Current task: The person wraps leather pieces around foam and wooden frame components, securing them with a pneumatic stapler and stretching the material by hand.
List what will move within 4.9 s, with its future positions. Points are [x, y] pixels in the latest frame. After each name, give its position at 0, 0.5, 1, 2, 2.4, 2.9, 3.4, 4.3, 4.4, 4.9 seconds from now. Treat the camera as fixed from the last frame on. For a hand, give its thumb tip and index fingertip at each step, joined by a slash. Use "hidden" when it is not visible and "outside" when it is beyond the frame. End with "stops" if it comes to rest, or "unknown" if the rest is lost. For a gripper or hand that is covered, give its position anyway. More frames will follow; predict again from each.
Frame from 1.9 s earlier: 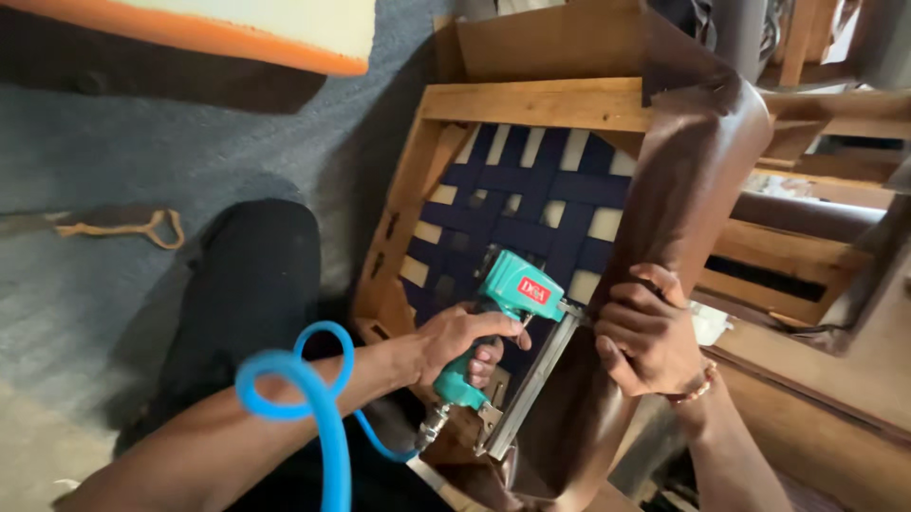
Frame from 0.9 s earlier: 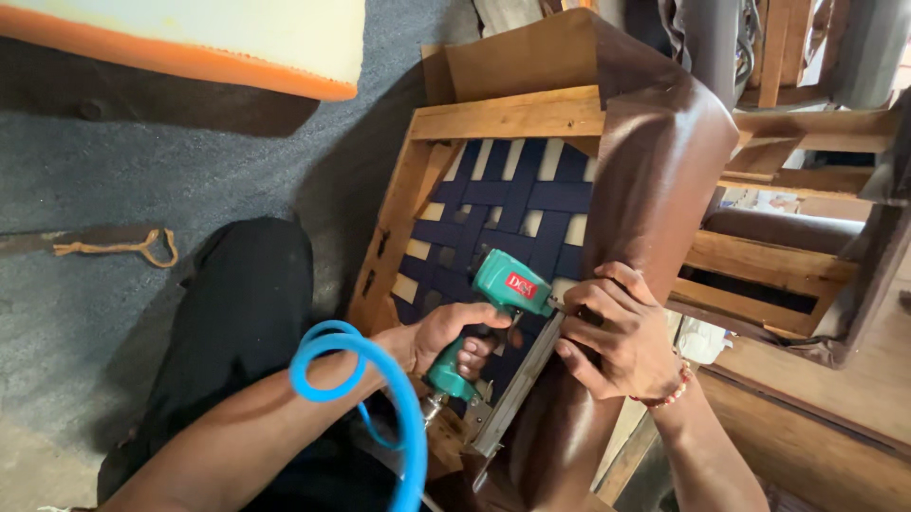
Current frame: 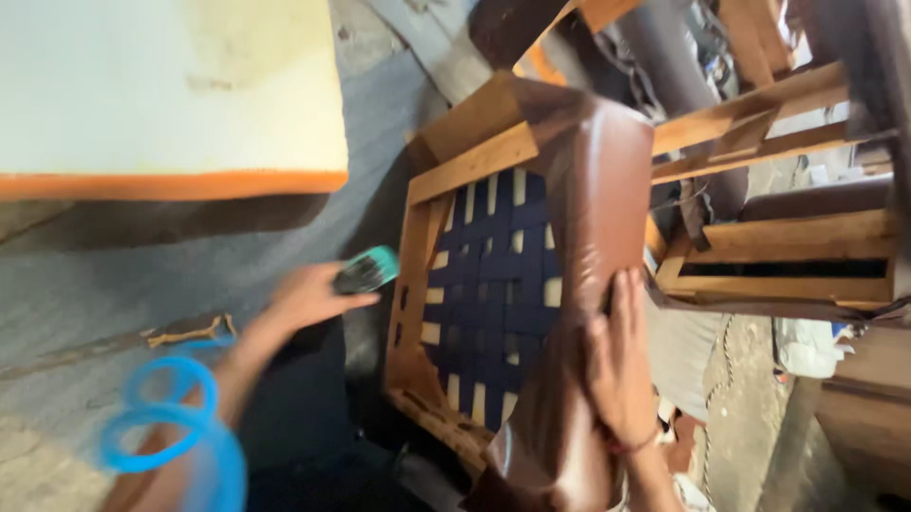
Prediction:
brown leather-covered seat frame: [520, 284] [548, 314] [523, 287] [434, 292] [333, 292] [351, 292] [491, 386] [526, 358] [526, 354] [538, 345]
teal pneumatic stapler with blue hose: [363, 273] [163, 295] stops
left hand: [367, 299]/[350, 285] [409, 234]/[411, 207] [521, 92]/[501, 122] [544, 41]/[513, 25] [157, 231]/[131, 209] [170, 225]/[195, 220] [393, 179]/[383, 205] [466, 340]/[468, 308] [467, 333]/[468, 303] [467, 357]/[471, 335]
right hand: [600, 321]/[617, 276] [565, 361]/[600, 306] [547, 350]/[581, 293] [568, 440]/[547, 402] [433, 361]/[435, 355] [467, 347]/[452, 364] [650, 470]/[625, 479] [446, 447]/[450, 427] [479, 426]/[483, 405] [531, 418]/[516, 402]

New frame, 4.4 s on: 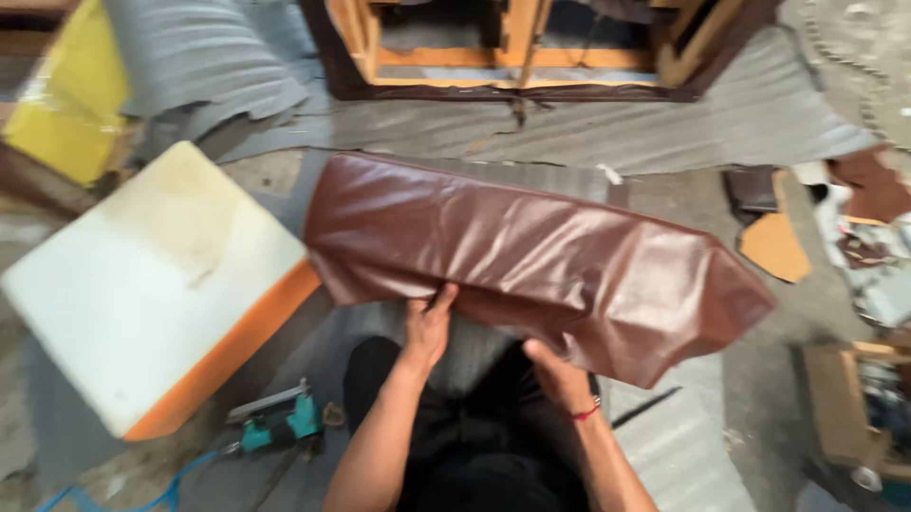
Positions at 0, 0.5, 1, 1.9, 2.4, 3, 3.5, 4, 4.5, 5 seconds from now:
brown leather-covered seat frame: [520, 263] [531, 247] [524, 249] [525, 250] [533, 234] [534, 239] [529, 252] [524, 277] [523, 220] [524, 304]
left hand: [451, 288]/[444, 266] [474, 306]/[475, 287] [500, 256]/[504, 248] [441, 295]/[444, 275] [455, 269]/[456, 244] [472, 290]/[467, 242] [473, 310]/[480, 265] [461, 333]/[461, 305] [477, 279]/[475, 276] [498, 352]/[507, 361]
right hand: [524, 350]/[523, 331] [573, 309]/[568, 306] [581, 319]/[561, 340] [550, 310]/[551, 299] [544, 330]/[551, 310] [542, 257]/[551, 238] [571, 272]/[579, 253] [640, 315]/[647, 298] [623, 257]/[636, 232] [678, 404]/[695, 386]

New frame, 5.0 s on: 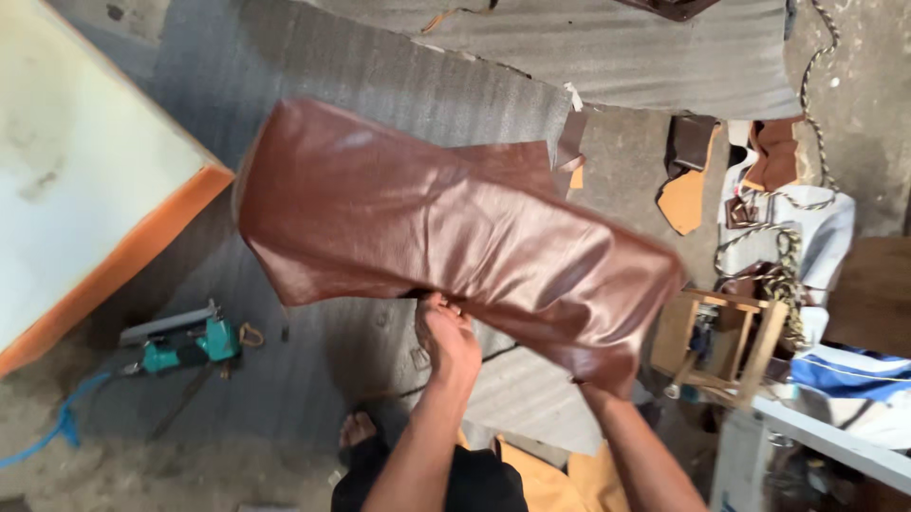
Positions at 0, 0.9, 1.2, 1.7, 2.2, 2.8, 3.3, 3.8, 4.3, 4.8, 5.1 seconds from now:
brown leather-covered seat frame: [463, 235] [423, 230] [422, 239] [435, 235] [433, 180] [448, 188] [445, 188] [463, 190] [450, 214] [426, 230] [415, 223]
left hand: [431, 290]/[437, 293] [389, 295]/[393, 261] [415, 293]/[420, 275] [434, 286]/[438, 278] [446, 254]/[470, 242] [329, 238]/[354, 234] [343, 250]/[357, 241] [371, 251]/[382, 244] [361, 267]/[369, 251] [339, 313]/[341, 282] [321, 295]/[325, 260]
right hand: [575, 342]/[591, 327] [489, 256]/[473, 197] [506, 277]/[480, 233] [527, 275]/[505, 233] [429, 183]/[386, 130] [336, 58]/[313, 89] [240, 86]/[233, 105] [273, 184]/[290, 186] [313, 69]/[318, 99] [404, 153]/[394, 161] [363, 141]/[352, 148]

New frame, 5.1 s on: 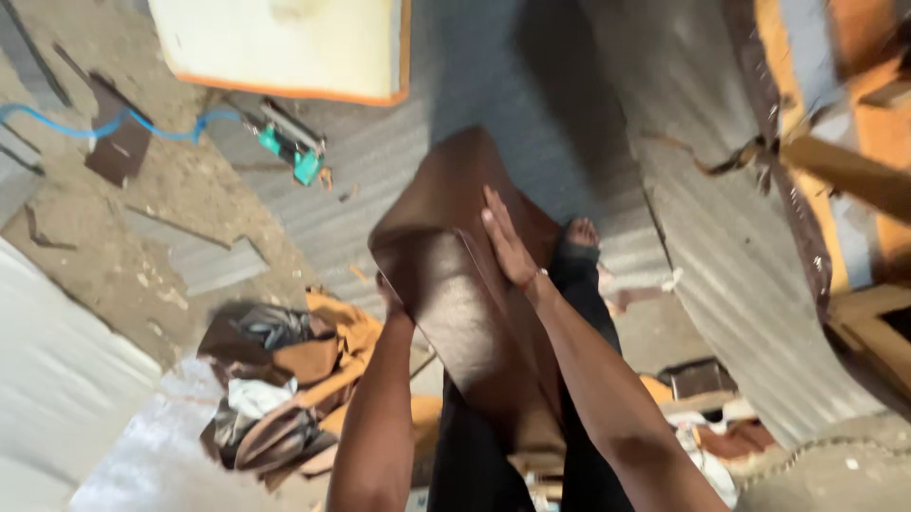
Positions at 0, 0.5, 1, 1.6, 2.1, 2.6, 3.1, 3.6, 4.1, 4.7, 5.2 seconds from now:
brown leather-covered seat frame: [463, 277] [476, 284] [488, 286] [481, 279] [517, 283] [524, 216] [491, 180] [477, 186] [506, 190] [475, 195] [457, 194]
left hand: [378, 245]/[402, 228] [404, 239]/[429, 235] [446, 325]/[461, 309] [457, 318]/[468, 305] [488, 297]/[504, 286] [474, 229]/[497, 227] [492, 229]/[513, 235] [465, 252]/[478, 251] [472, 252]/[500, 252] [395, 260]/[375, 248] [410, 240]/[433, 229]
right hand: [489, 213]/[490, 189] [519, 234]/[508, 204] [543, 281]/[532, 253] [518, 308]/[536, 260] [571, 308]/[564, 264] [557, 249]/[570, 209] [546, 281]/[563, 249] [532, 330]/[561, 297] [602, 294]/[583, 281] [549, 257]/[544, 227] [539, 261]/[536, 231]

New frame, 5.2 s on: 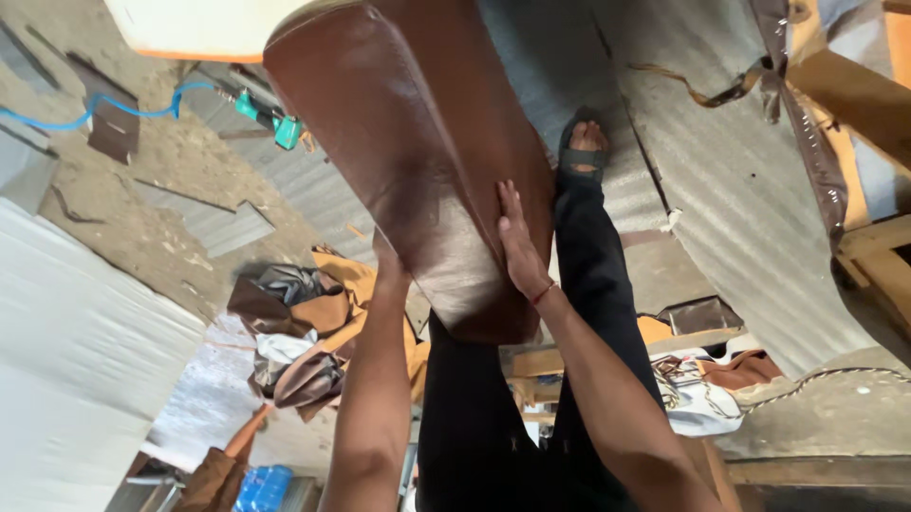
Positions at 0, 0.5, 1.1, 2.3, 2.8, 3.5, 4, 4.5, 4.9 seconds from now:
brown leather-covered seat frame: [420, 156] [436, 161] [446, 147] [434, 137] [428, 124] [442, 115] [390, 142] [374, 129] [372, 128]
teal pneumatic stapler with blue hose: [268, 114] [268, 114] [268, 114] hidden hidden [301, 141] [340, 177] [319, 274] [345, 258]
left hand: [379, 206]/[405, 192] [395, 197]/[417, 183] [410, 187]/[439, 182] [467, 160]/[487, 149] [485, 180]/[508, 163] [325, 139]/[322, 142] [355, 184]/[353, 180] [391, 255]/[418, 278] [422, 226]/[449, 257]
right hand: [504, 220]/[503, 188] [472, 192]/[487, 134] [444, 248]/[446, 194] [419, 220]/[407, 204] [424, 213]/[439, 201] [440, 243]/[460, 228] [396, 226]/[409, 216] [390, 228]/[416, 218] [390, 227]/[416, 218]

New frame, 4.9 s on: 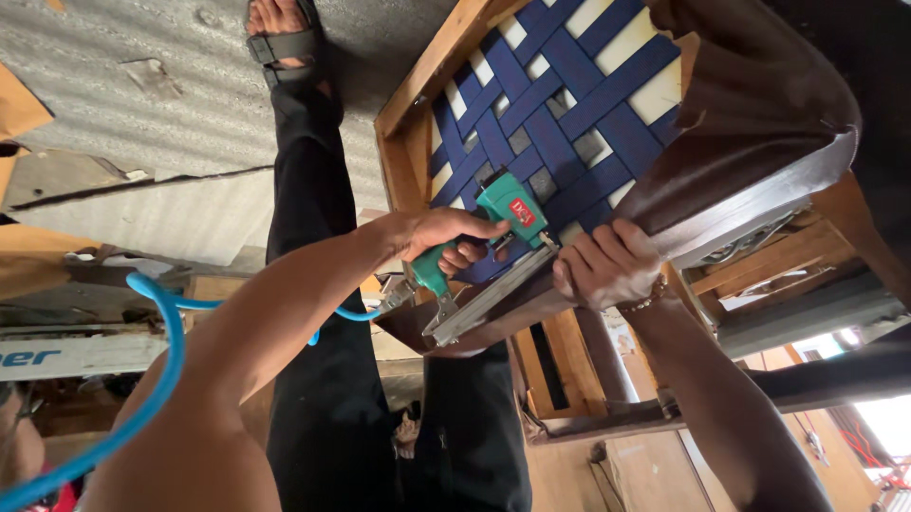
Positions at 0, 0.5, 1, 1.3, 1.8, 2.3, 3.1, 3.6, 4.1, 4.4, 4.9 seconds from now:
brown leather-covered seat frame: [605, 142] [603, 145] [554, 209] [541, 223] [520, 204] [517, 188] [425, 131] [410, 121] [432, 136] [503, 179] [515, 182]
teal pneumatic stapler with blue hose: [481, 249] [449, 255] hidden hidden hidden hidden outside stops
left hand: [504, 226]/[493, 262] [476, 235]/[466, 254] [417, 164]/[416, 139] [417, 288]/[400, 274] [399, 238]/[384, 266] [383, 240]/[392, 252] [337, 228]/[348, 223] [333, 232]/[340, 216] [332, 222]/[347, 221] [357, 219]/[368, 230] [375, 230]/[381, 242]
right hand: [556, 252]/[580, 259] [556, 252]/[580, 257] [549, 258]/[577, 256] [523, 232]/[551, 220] [516, 249]/[544, 209] [413, 300]/[446, 273] [414, 278]/[400, 260] [400, 259]/[390, 253] [470, 281]/[506, 272] [564, 247]/[596, 221] [539, 258]/[578, 236]

